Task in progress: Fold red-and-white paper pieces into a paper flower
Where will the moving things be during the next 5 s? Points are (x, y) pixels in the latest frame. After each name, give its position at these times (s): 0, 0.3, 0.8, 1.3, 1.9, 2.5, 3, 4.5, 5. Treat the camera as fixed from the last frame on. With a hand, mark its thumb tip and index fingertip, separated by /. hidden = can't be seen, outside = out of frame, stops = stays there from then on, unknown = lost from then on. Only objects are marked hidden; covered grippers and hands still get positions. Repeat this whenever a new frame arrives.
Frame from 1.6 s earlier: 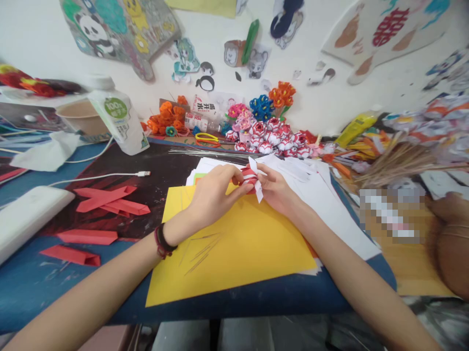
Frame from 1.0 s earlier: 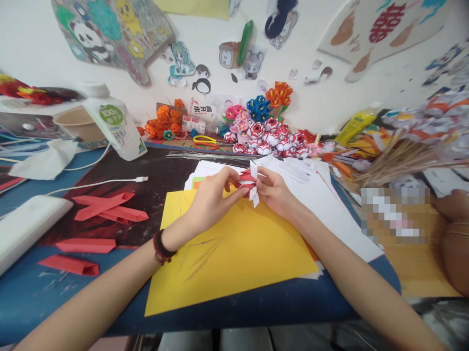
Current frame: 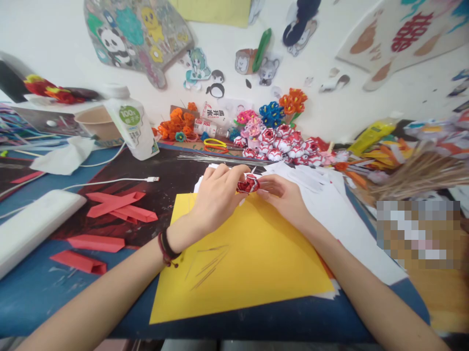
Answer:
red-and-white paper flower: (248, 183) (249, 185) (247, 190) (250, 191) (251, 195) (252, 195) (253, 196) (251, 190) (250, 193)
left hand: (246, 190)/(247, 174) (245, 194)/(251, 168) (248, 196)/(245, 178) (247, 202)/(250, 183) (252, 205)/(252, 188) (252, 203)/(254, 186) (251, 204)/(256, 186) (245, 201)/(252, 178) (246, 201)/(252, 181)
right hand: (258, 192)/(257, 183) (260, 191)/(259, 184) (255, 196)/(250, 179) (253, 199)/(250, 182) (260, 196)/(250, 186) (262, 190)/(261, 189) (264, 191)/(261, 192) (261, 201)/(255, 183) (262, 197)/(256, 188)

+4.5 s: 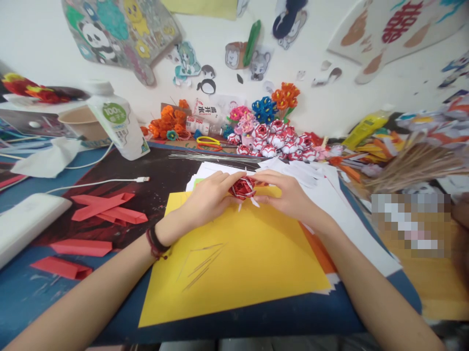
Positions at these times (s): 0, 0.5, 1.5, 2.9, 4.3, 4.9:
left hand: (238, 199)/(245, 175) (239, 198)/(244, 177) (229, 195)/(231, 194) (241, 193)/(243, 193) (244, 201)/(238, 206) (242, 196)/(241, 198)
right hand: (253, 197)/(247, 180) (254, 193)/(247, 185) (268, 184)/(259, 185) (248, 194)/(248, 191) (257, 201)/(256, 211) (253, 195)/(250, 197)

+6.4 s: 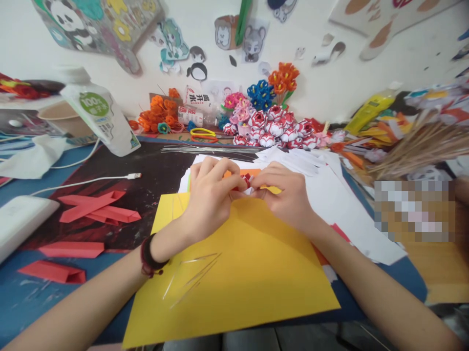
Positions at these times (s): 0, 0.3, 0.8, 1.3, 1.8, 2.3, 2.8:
red-and-white paper flower: (246, 183) (249, 193) (243, 190) (253, 183) (255, 191) (257, 189) (256, 181)
left hand: (236, 184)/(242, 192) (241, 186)/(244, 190) (252, 186)/(244, 193) (252, 183)/(246, 189) (250, 182)/(242, 188) (255, 182)/(252, 176) (255, 192)/(257, 182)
right hand: (258, 187)/(252, 194) (252, 190)/(256, 193) (252, 182)/(252, 186) (257, 166)/(246, 183) (253, 184)/(242, 186) (259, 179)/(245, 183) (253, 174)/(244, 167)

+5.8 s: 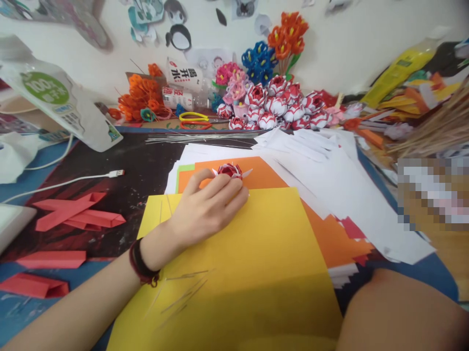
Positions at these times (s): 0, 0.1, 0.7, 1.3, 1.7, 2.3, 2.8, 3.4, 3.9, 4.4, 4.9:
red-and-white paper flower: (230, 174) (231, 173) (230, 174) (220, 165) (214, 160) (221, 161) (218, 158) (222, 160) stops
left hand: (236, 192)/(242, 194) (236, 192)/(242, 194) (235, 192)/(241, 193) (219, 175)/(223, 176) (216, 170)/(223, 170) (218, 177)/(221, 185) (214, 172)/(220, 175) (217, 175)/(220, 179) (217, 173)/(219, 179) (217, 173)/(221, 174) (221, 175)/(223, 175)

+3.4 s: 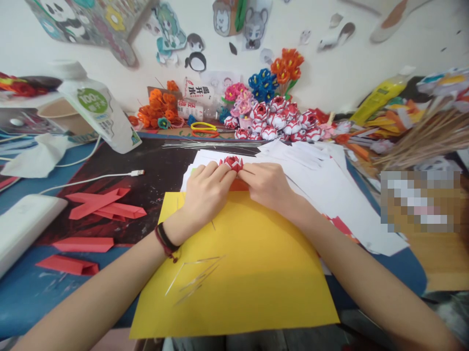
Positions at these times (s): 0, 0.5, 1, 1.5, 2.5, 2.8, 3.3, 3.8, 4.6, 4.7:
red-and-white paper flower: (233, 164) (233, 165) (232, 163) (233, 164) (233, 167) (233, 170) (243, 175) (246, 176) (243, 183) (243, 184)
left hand: (229, 176)/(230, 180) (229, 174)/(230, 180) (229, 174)/(231, 176) (232, 176)/(233, 177) (229, 171)/(228, 179) (228, 170)/(228, 175) (234, 167)/(229, 170) (238, 168)/(232, 171) (246, 176)/(234, 179) (247, 175)/(234, 179)
right hand: (251, 177)/(244, 184) (250, 179)/(244, 186) (249, 174)/(241, 179) (253, 176)/(243, 178) (246, 172)/(240, 176) (238, 172)/(239, 178) (247, 149)/(233, 168) (242, 161)/(239, 177) (242, 182)/(228, 178) (241, 182)/(228, 178)

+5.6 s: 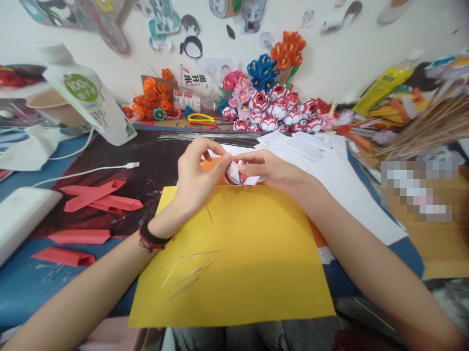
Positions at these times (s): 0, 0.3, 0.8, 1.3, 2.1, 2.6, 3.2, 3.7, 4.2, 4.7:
red-and-white paper flower: (240, 172) (246, 170) (231, 154) (239, 158) (235, 158) (235, 158) (233, 156) (230, 155) (234, 150) (235, 158)
left hand: (234, 156)/(227, 159) (252, 175)/(251, 164) (234, 157)/(230, 155) (232, 158)/(232, 158) (236, 166)/(237, 160) (233, 163)/(236, 161) (232, 168)/(229, 174) (228, 166)/(227, 172) (231, 166)/(231, 167) (234, 171)/(230, 177)
right hand: (237, 169)/(227, 168) (238, 159)/(238, 168) (235, 158)/(230, 142) (234, 164)/(231, 154) (232, 166)/(231, 153) (239, 157)/(234, 159) (243, 166)/(250, 181) (242, 166)/(240, 172) (245, 159)/(243, 168) (246, 168)/(246, 176)

